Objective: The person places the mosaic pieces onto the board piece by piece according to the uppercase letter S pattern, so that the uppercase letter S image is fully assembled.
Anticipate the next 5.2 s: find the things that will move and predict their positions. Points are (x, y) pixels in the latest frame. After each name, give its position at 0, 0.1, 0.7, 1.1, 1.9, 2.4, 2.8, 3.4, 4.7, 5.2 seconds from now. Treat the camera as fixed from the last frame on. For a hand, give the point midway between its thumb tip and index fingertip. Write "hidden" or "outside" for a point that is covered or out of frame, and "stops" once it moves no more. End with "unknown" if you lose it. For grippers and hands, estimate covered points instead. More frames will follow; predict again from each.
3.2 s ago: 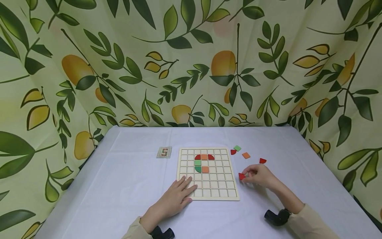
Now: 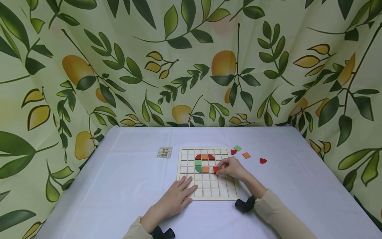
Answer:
right hand: (218, 172) (218, 172) (216, 172) (215, 172) (218, 169) (226, 163) (233, 160) (242, 152) (243, 151) (244, 150)

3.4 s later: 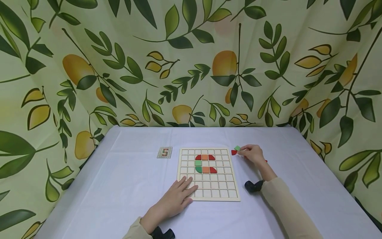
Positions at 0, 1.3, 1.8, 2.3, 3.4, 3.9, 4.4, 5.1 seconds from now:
light green square tile: (238, 148) (238, 148) (239, 148) (238, 149) (236, 152) (233, 156) (229, 158) (225, 163)
right hand: (242, 153) (244, 152) (245, 151) (244, 152) (241, 156) (238, 158) (235, 161) (230, 166)

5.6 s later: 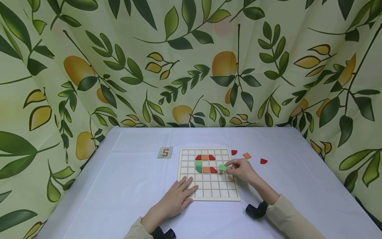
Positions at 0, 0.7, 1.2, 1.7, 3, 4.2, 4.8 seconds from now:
light green square tile: (223, 168) (219, 173) (217, 175) (215, 176) stops
right hand: (227, 170) (224, 175) (221, 178) (220, 179) (220, 177) (234, 162) (237, 154)

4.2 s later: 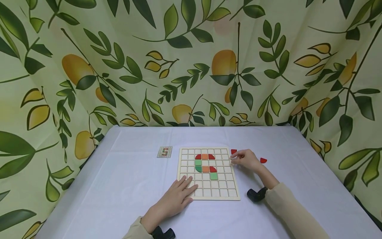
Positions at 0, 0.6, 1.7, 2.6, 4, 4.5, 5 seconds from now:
red quarter-circle tile: (233, 151) (233, 151) (234, 152) (233, 152) (231, 158) (230, 161) (228, 165)
right hand: (234, 162) (236, 154) (236, 154) (236, 154) (233, 160) (231, 163) (230, 167)

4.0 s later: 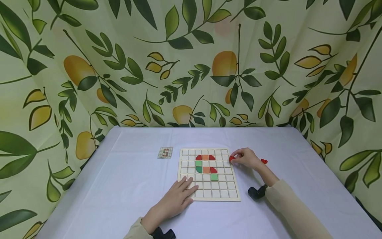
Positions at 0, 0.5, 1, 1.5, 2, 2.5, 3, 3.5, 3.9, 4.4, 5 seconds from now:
red quarter-circle tile: (232, 159) (230, 162) (229, 165) (227, 170) (225, 173) (222, 176) (220, 179) (217, 182) (216, 183) stops
right hand: (233, 160) (232, 164) (230, 168) (227, 172) (225, 176) (223, 178) (220, 181) (218, 185) (216, 186) stops

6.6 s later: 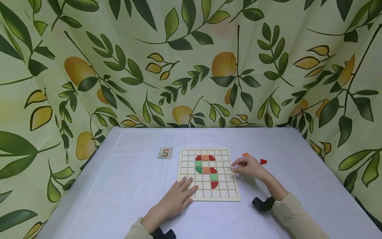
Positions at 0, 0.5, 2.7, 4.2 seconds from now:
right hand: (235, 170) (241, 166) (251, 157) (246, 164)

